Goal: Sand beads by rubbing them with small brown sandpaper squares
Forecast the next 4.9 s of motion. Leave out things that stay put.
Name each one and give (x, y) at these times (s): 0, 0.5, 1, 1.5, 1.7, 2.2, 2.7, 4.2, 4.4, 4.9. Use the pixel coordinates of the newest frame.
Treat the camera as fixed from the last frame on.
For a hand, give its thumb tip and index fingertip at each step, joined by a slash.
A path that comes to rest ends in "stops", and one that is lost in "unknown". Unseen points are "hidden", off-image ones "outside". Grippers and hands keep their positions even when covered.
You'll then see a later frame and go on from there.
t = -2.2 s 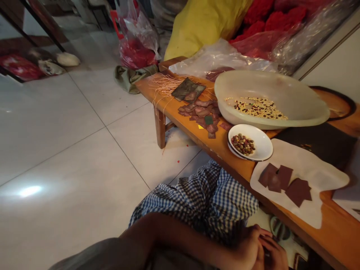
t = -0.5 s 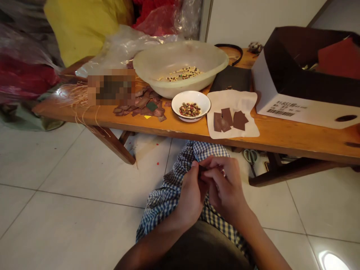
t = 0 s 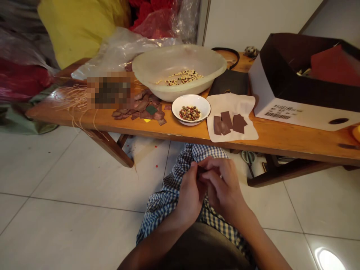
brown sandpaper strip: (200, 172) (198, 172) (199, 174) (193, 172) (194, 173) (192, 173) (191, 174) (194, 176) (192, 179) (192, 178)
left hand: (200, 162)/(209, 163) (196, 162)/(204, 163) (192, 161)/(203, 157) (189, 160)/(201, 157) (189, 160)/(202, 156) (188, 161)/(202, 156) (187, 162)/(201, 157) (186, 165)/(203, 158) stops
right hand: (208, 175)/(203, 178) (204, 173)/(200, 177) (204, 173)/(200, 177) (200, 172)/(197, 176) (200, 173)/(196, 176) (200, 176)/(197, 179) (200, 177)/(197, 181) (203, 182)/(199, 188) (202, 184)/(198, 189) (202, 185)/(199, 189)

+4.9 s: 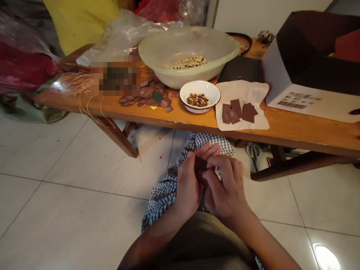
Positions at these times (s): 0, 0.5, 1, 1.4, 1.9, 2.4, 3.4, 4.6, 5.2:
brown sandpaper strip: (200, 164) (205, 161) (205, 165) (207, 169) (201, 169) (204, 169) (204, 172) hidden (197, 171)
left hand: (193, 151)/(211, 146) (196, 153)/(211, 149) (195, 155)/(210, 153) (196, 157)/(211, 158) (194, 157)/(208, 157) (191, 157)/(206, 153) (195, 161)/(206, 161) unknown
right hand: (210, 170)/(206, 174) (217, 166)/(213, 169) (213, 164)/(210, 168) (215, 164)/(210, 167) (213, 165)/(210, 169) (221, 159)/(217, 161) (248, 173)/(246, 171) (240, 160)/(235, 160) (234, 159)/(228, 168)

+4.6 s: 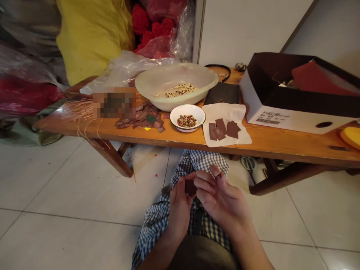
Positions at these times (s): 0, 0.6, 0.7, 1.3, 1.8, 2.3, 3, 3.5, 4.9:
right hand: (222, 176)/(218, 177) (217, 175)/(213, 184) (217, 175)/(213, 186) (212, 185)/(213, 186) (212, 193)/(212, 190) (208, 194)/(208, 190) (205, 193)/(204, 191) (198, 189)/(196, 195) (206, 190)/(202, 194)

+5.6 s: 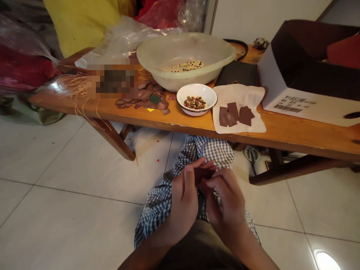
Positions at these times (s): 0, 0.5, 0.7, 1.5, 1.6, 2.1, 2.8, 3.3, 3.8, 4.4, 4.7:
brown sandpaper strip: (202, 175) (204, 174) (204, 175) (204, 175) (205, 172) (203, 173) (195, 173) (199, 172) stops
left hand: (192, 164)/(206, 159) (195, 163)/(207, 160) (194, 163)/(207, 160) (192, 163)/(205, 161) (194, 161)/(206, 159) (197, 160)/(205, 160) (189, 161)/(194, 163) (194, 161)/(199, 162) stops
right hand: (214, 182)/(209, 185) (213, 182)/(207, 180) (216, 182)/(208, 176) (232, 183)/(232, 179) (234, 181)/(232, 179) (230, 164)/(231, 167) (237, 153)/(231, 155) (237, 158)/(235, 154) (240, 159)/(238, 153) (241, 159)/(238, 154) (244, 160)/(240, 155)

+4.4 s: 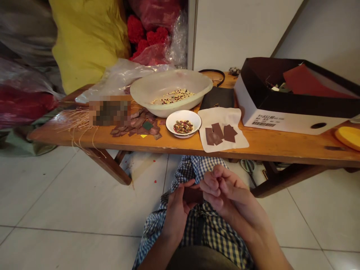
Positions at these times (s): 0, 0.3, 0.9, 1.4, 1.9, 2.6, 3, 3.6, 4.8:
brown sandpaper strip: (193, 195) (193, 196) (193, 196) (193, 188) (200, 179) (200, 179) (200, 183) (188, 189) (188, 191)
left hand: (187, 183)/(193, 182) (186, 183)/(194, 182) (185, 183)/(194, 182) (182, 177)/(190, 170) (188, 169)/(195, 160) (191, 171)/(195, 162) (184, 173)/(192, 161) (170, 181)/(180, 167) (172, 182)/(181, 169)
right hand: (219, 182)/(217, 178) (222, 183)/(218, 178) (220, 186)/(219, 183) (209, 185)/(203, 187) (213, 184)/(206, 185) (212, 183)/(204, 181) (220, 183)/(218, 184) (240, 192)/(239, 188) unknown

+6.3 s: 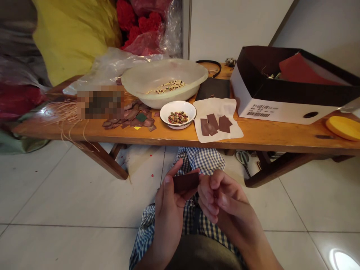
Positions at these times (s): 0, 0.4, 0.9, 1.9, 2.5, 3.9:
small bead: hidden hidden (209, 192) (200, 178) (199, 179) hidden
left hand: (169, 173)/(179, 162) (169, 173)/(178, 162) (168, 174)/(179, 162) (173, 175)/(181, 163) (177, 178)/(189, 174) (177, 179)/(189, 173)
right hand: (219, 199)/(219, 193) (214, 202)/(214, 197) (210, 195)/(212, 190) (202, 187)/(194, 190) (205, 186)/(197, 188) (208, 181)/(204, 184)

